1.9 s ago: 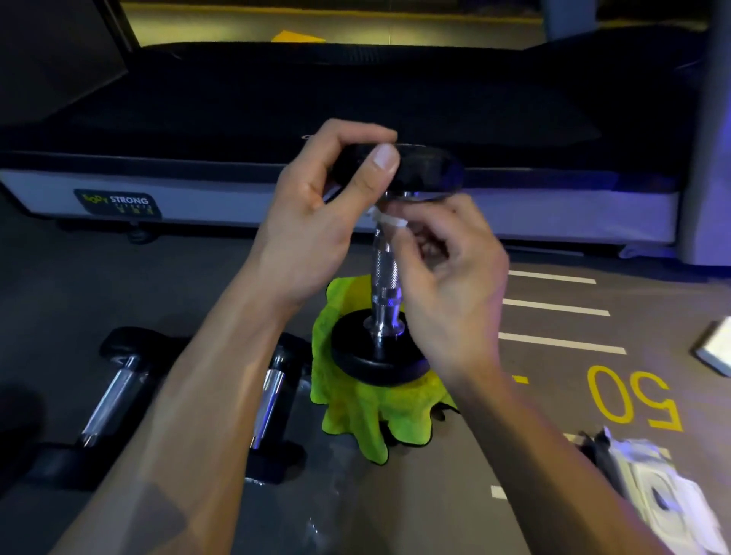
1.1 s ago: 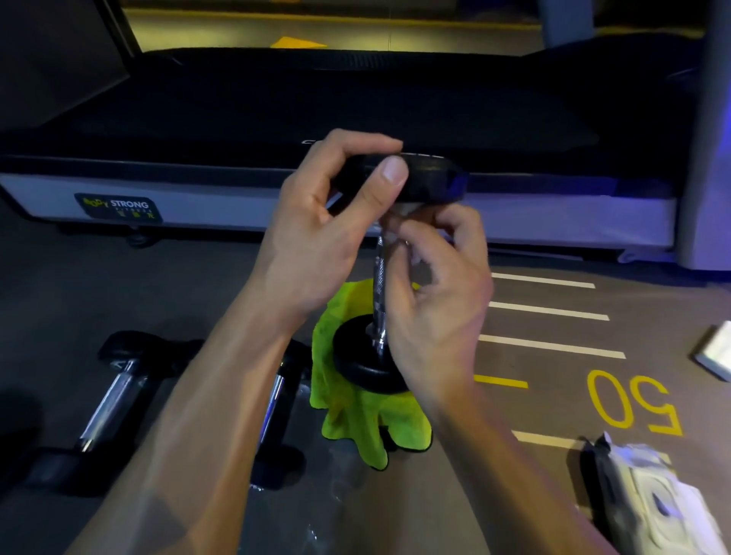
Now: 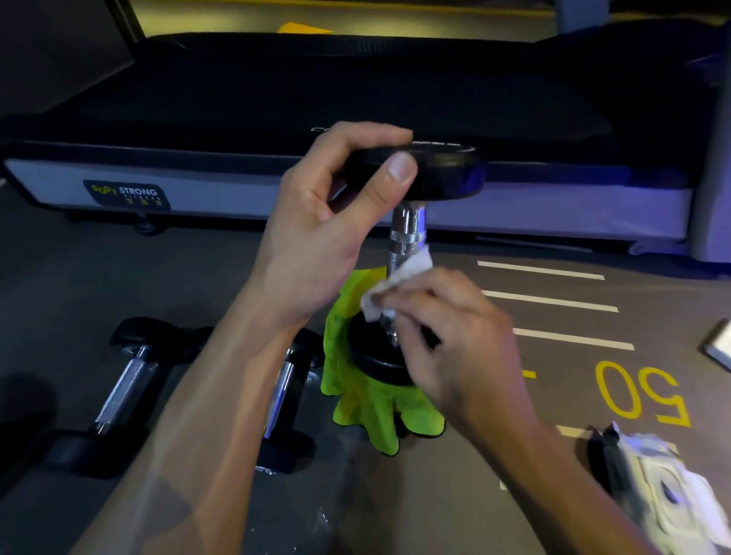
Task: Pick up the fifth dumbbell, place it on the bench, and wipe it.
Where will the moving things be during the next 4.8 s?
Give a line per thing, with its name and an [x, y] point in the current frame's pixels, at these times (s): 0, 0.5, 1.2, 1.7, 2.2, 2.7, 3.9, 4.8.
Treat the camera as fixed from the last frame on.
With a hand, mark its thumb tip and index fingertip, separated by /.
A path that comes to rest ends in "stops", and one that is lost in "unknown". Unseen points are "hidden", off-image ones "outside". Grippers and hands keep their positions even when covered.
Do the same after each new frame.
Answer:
black dumbbell with chrome handle: [404, 257] [404, 261] [396, 257] [397, 253] [384, 247] [385, 247] [382, 250] [399, 264]
white wet wipe: [395, 284] [394, 320] [402, 326] [390, 332] [378, 287] [381, 277] [356, 332] [402, 325]
left hand: [401, 162]/[406, 143] [403, 157]/[405, 141] [374, 153]/[391, 135] [391, 150]/[385, 133] [364, 153]/[362, 139] [365, 152]/[366, 134] [362, 157]/[360, 138] [402, 172]/[400, 146]
right hand: [402, 306]/[383, 297] [394, 334]/[386, 349] [413, 343]/[390, 346] [384, 326]/[406, 322] [386, 291]/[386, 276] [370, 273]/[370, 283] [372, 358]/[351, 326] [406, 325]/[376, 321]

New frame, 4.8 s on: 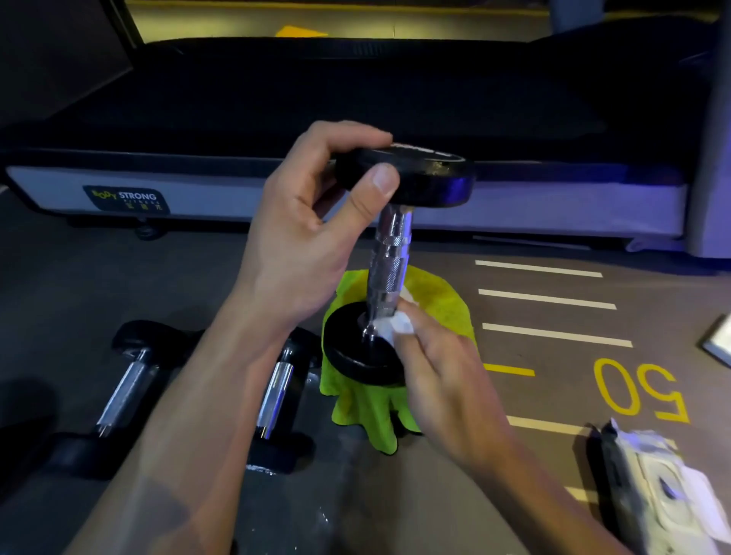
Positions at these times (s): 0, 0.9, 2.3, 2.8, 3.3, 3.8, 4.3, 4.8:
black dumbbell with chrome handle: [389, 263] [443, 255] [429, 250] [433, 254] [424, 250] [435, 259] [431, 255] [424, 249]
white wet wipe: [395, 324] [434, 293] [442, 208] [475, 202] [462, 223] [450, 243] [419, 245] [428, 222]
left hand: [391, 173]/[388, 148] [479, 185]/[424, 141] [433, 170]/[397, 143] [450, 182]/[409, 149] [447, 178]/[403, 147] [466, 180]/[419, 149] [462, 175]/[417, 146] [449, 168]/[402, 145]
right hand: [399, 323]/[370, 320] [429, 301]/[418, 282] [426, 196]/[408, 247] [472, 183]/[429, 222] [400, 209]/[406, 177] [433, 234]/[445, 229] [435, 216]/[420, 228] [408, 224]/[408, 229]

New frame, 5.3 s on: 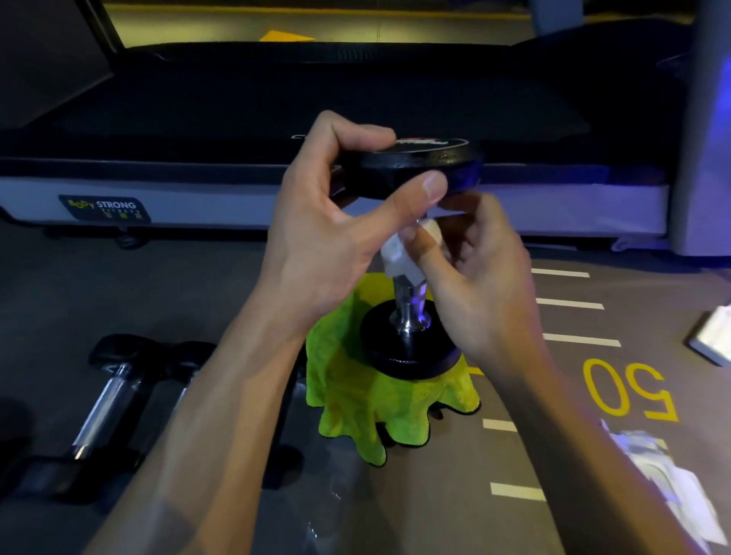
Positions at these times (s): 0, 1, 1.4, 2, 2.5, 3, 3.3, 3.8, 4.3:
black dumbbell with chrome handle: [409, 263] [410, 265] [405, 270] [427, 288] [411, 290] [415, 280] [421, 281] [407, 279] [373, 273]
white wet wipe: [409, 253] [407, 278] [422, 307] [369, 366] [416, 372] [423, 282] [421, 265] [419, 250] [391, 324]
left hand: [431, 179]/[385, 153] [438, 197]/[390, 159] [448, 193]/[394, 158] [476, 198]/[417, 164] [451, 202]/[396, 168] [458, 186]/[407, 155] [459, 197]/[403, 160] [440, 190]/[389, 157] [405, 204]/[352, 156]
right hand: [409, 219]/[423, 214] [372, 276]/[394, 299] [400, 307]/[410, 302] [369, 375]/[360, 352] [426, 397]/[409, 354] [404, 298]/[391, 303] [386, 296]/[395, 295] [364, 276]/[386, 282] [381, 341]/[420, 242]

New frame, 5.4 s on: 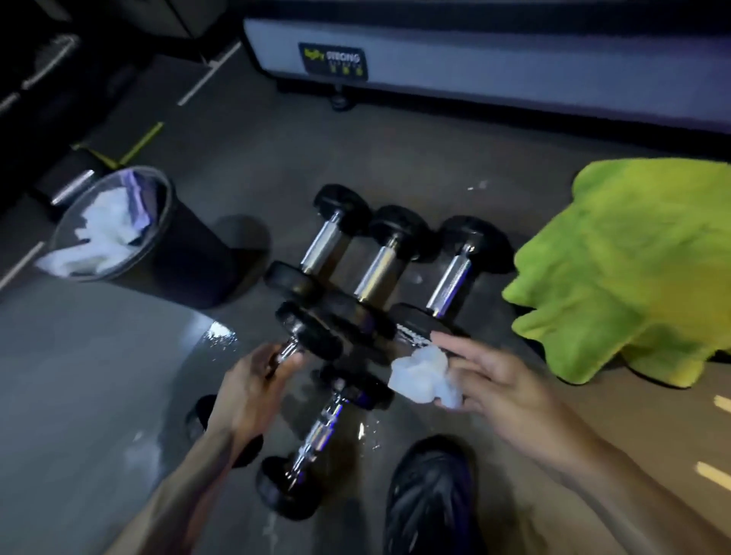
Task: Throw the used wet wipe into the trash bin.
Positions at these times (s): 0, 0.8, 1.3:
black dumbbell with chrome handle: [274, 366] [234, 401] [234, 401]
white wet wipe: [424, 377] [359, 359] [112, 224]
left hand: [301, 353]/[288, 370] [343, 375]/[341, 342] [121, 244]/[106, 251]
right hand: [445, 372]/[433, 342] [370, 347]/[369, 340] [359, 290]/[341, 288]

